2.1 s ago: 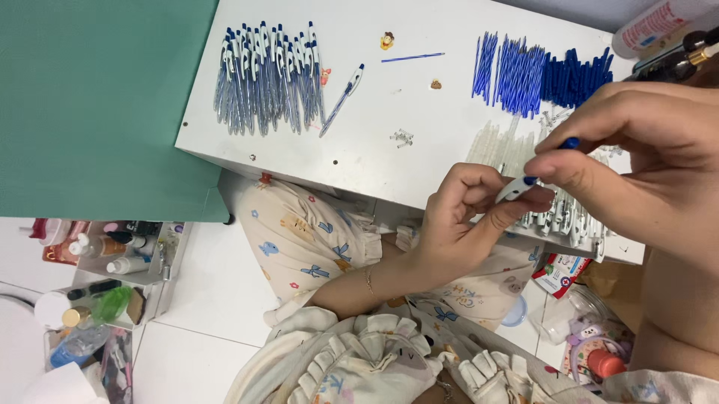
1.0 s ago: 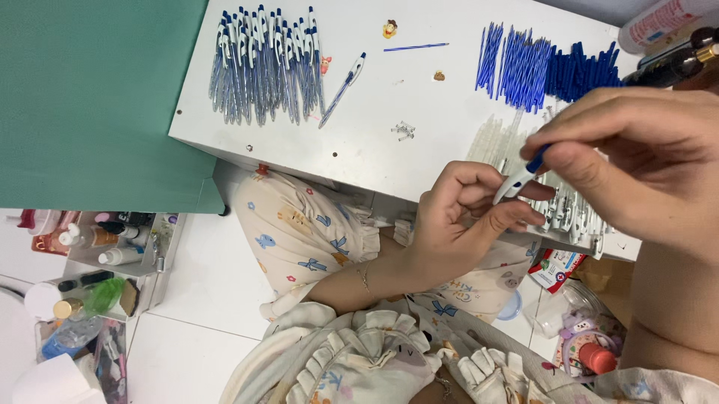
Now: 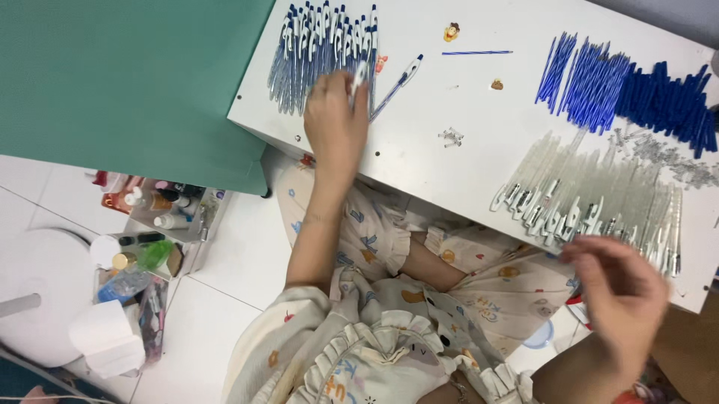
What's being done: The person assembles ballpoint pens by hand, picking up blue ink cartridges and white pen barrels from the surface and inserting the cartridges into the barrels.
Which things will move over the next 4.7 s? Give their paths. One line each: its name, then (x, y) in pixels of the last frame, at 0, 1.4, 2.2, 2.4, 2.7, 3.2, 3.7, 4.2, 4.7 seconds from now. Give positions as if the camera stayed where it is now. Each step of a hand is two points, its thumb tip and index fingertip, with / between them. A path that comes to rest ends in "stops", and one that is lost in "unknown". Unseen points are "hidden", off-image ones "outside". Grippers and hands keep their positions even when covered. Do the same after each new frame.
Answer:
pen with clear barrel and white clip: (358, 81) (409, 82) stops
blue ink cartridge: (476, 53) (476, 53) (484, 48) (486, 59) (553, 165) (579, 208) (578, 211) (571, 214) (643, 236)
small metal spring: hidden hidden hidden hidden (582, 231) (589, 243) (586, 243) (571, 243) (578, 251)
left hand: (363, 84)/(355, 83) (446, 138)/(446, 133) (450, 47)/(459, 44) (459, 45)/(466, 40) (522, 131)/(521, 133) (541, 159)/(532, 165) (539, 165)/(537, 174) (549, 198)/(562, 209) (479, 211)/(498, 203)
right hand: (579, 260)/(576, 246) (528, 266)/(523, 256) (537, 269)/(545, 275) (548, 264)/(567, 256) (577, 229)/(605, 234) (576, 231)/(604, 240) (576, 235)/(603, 243) (559, 232)/(578, 228) (589, 253)/(599, 243)

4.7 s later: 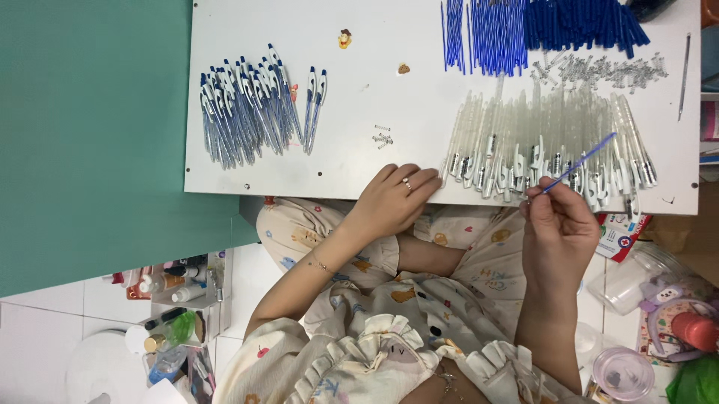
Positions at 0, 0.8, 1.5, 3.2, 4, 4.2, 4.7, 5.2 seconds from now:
blue ink cartridge: (574, 166) (499, 199) (450, 196) hidden hidden hidden hidden hidden
pen with clear barrel and white clip: (449, 151) (423, 179) (429, 201) (399, 173) (462, 189) (471, 188) (482, 186) (472, 193)
dark blue pen plunger: hidden hidden hidden hidden (524, 131) (532, 132) (533, 108) (530, 109)
small metal spring: (530, 200) (461, 205) hidden hidden hidden hidden hidden hidden
left hand: (425, 194)/(437, 181) (418, 194)/(414, 189) (441, 201)/(435, 195) (394, 184)/(404, 163) (466, 209)/(464, 172) (471, 211)/(472, 169) (480, 213)/(481, 169) (472, 221)/(480, 175)
right hand: (539, 198)/(548, 184) (462, 211)/(469, 202) (445, 203)/(437, 194) unknown

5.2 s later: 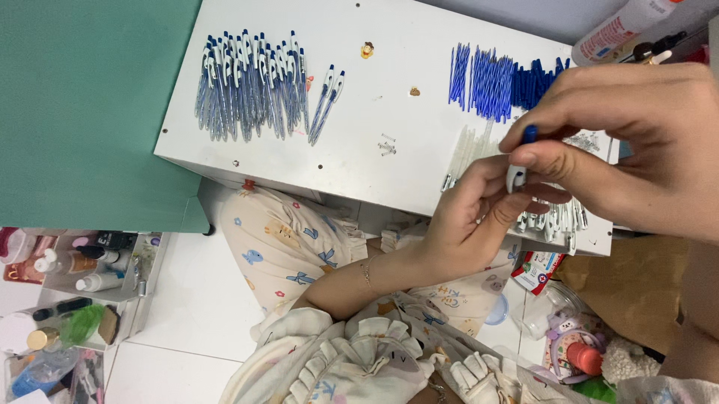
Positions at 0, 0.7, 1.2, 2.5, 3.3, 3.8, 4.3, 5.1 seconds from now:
pen with clear barrel and white clip: (516, 180) (514, 214) (424, 157) (334, 108) stops
dark blue pen plunger: (528, 137) (525, 166) hidden (339, 74) stops
blue ink cartridge: hidden hidden hidden hidden hidden (458, 74) (497, 201) (476, 213)
small metal spring: hidden hidden hidden hidden (490, 236) (494, 239) (521, 221) hidden
left hand: (520, 199)/(532, 163) (526, 238)/(542, 196) (432, 164)/(433, 143) (366, 150)/(383, 146) (466, 89)/(450, 93) (445, 76)/(439, 76) (471, 170)/(483, 180) (491, 227)/(497, 231)
right hand: (514, 146)/(512, 139) (520, 170)/(504, 151) (573, 195)/(578, 119) (479, 259)/(474, 248) (497, 242)/(497, 236) (499, 250)/(498, 242) (526, 226)/(530, 218) (496, 235)/(493, 228)

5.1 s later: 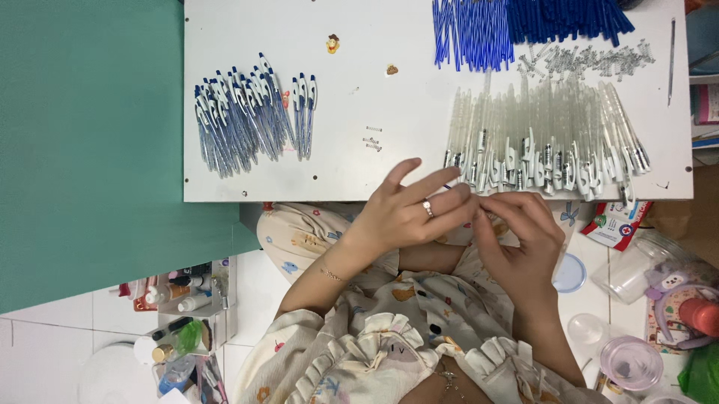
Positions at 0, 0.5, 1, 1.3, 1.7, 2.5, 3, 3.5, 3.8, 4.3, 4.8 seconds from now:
blue ink cartridge: (452, 189) (523, 188) (528, 196) (509, 242) (510, 263) (477, 252) hidden hidden hidden hidden hidden
pen with clear barrel and white clip: (452, 130) (446, 130) (419, 175) (445, 225) (452, 242) (445, 243) (444, 237) (421, 231) (408, 218) (404, 183) (420, 157)
dark blue pen plunger: hidden hidden hidden hidden hidden hidden hidden hidden hidden outside (472, 58)
small metal spring: hidden hidden (494, 209) (463, 236) (463, 245) hidden hidden hidden hidden hidden hidden
left hand: (470, 202)/(479, 204) (427, 170)/(446, 139) (420, 208)/(432, 202) (443, 226)/(449, 216) (452, 243)/(455, 233) (448, 246)/(454, 236) (446, 239)/(451, 230) (422, 234)/(428, 222) (410, 221)/(412, 211) (404, 186)/(411, 170) (423, 174)/(428, 150)
right hand: (481, 208)/(474, 201) (504, 210)/(509, 203) (494, 210)/(497, 206) (467, 230)/(468, 225) (464, 243)/(464, 239) (452, 245)/(450, 240) (483, 223)/(471, 195) outside outside outside (465, 83)/(452, 67)

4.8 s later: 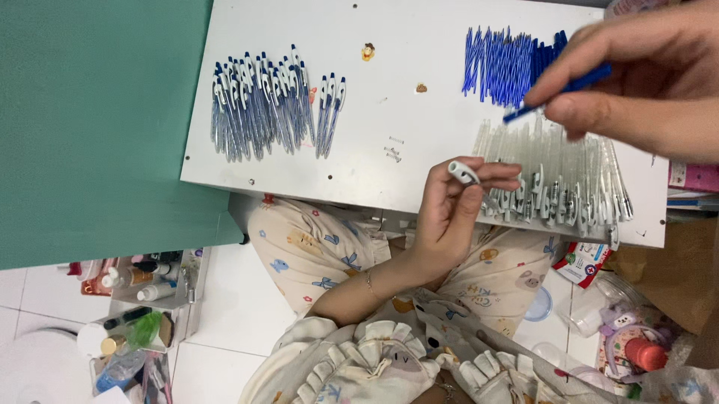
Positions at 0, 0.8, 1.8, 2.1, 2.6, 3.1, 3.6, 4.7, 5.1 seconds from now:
pen with clear barrel and white clip: (464, 175) (512, 196) (523, 194) (526, 200) (532, 210) (520, 219) (518, 229) (303, 99) (313, 122)
dark blue pen plunger: (557, 93) (568, 168) (592, 175) (603, 182) (570, 180) (546, 187) (543, 201) hidden hidden
left hand: (474, 191)/(482, 170) (496, 209)/(518, 178) (498, 206)/(532, 163) (499, 211)/(540, 173) (507, 222)/(562, 190) (502, 234)/(562, 213) (506, 244)/(575, 220) (304, 113)/(293, 109) (380, 155)/(386, 143)
right hand: (545, 114)/(533, 97) (560, 181)/(525, 172) (571, 190)/(538, 183) (580, 194)/(535, 191) (606, 177)/(561, 152) (557, 190)/(523, 173) (549, 197)/(517, 190) (504, 271)/(501, 251) (499, 266)/(493, 247)

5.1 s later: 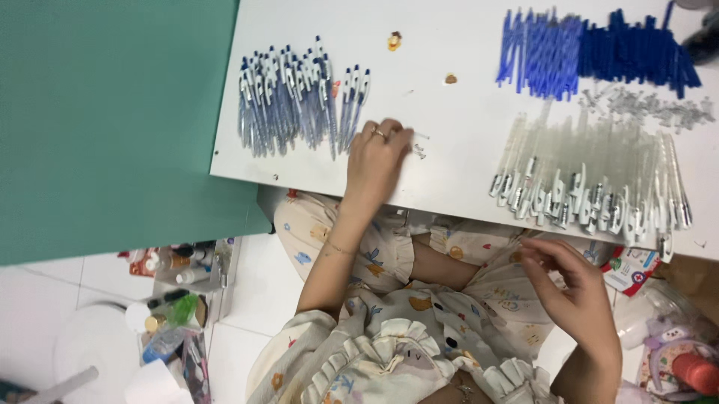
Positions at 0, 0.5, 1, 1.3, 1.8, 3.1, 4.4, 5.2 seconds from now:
blue ink cartridge: hidden hidden hidden hidden (460, 163) (495, 222) hidden hidden
pen with clear barrel and white clip: (507, 156) (507, 156) (507, 156) (507, 156) (507, 156) (508, 154) (489, 185) (403, 199)
left hand: (403, 146)/(409, 133) (401, 153)/(402, 149) (408, 163)/(418, 148) (424, 134)/(427, 121) (439, 134)/(445, 117) (476, 192)/(502, 180) (487, 217)/(479, 218) (409, 219)/(416, 205)
right hand: (525, 264)/(520, 244) (521, 67)/(527, 78) (521, 47)/(529, 65) (515, 75)/(513, 74) (469, 181)/(464, 174) (497, 244)/(495, 238) (474, 248)/(466, 240) (638, 72)/(621, 67)

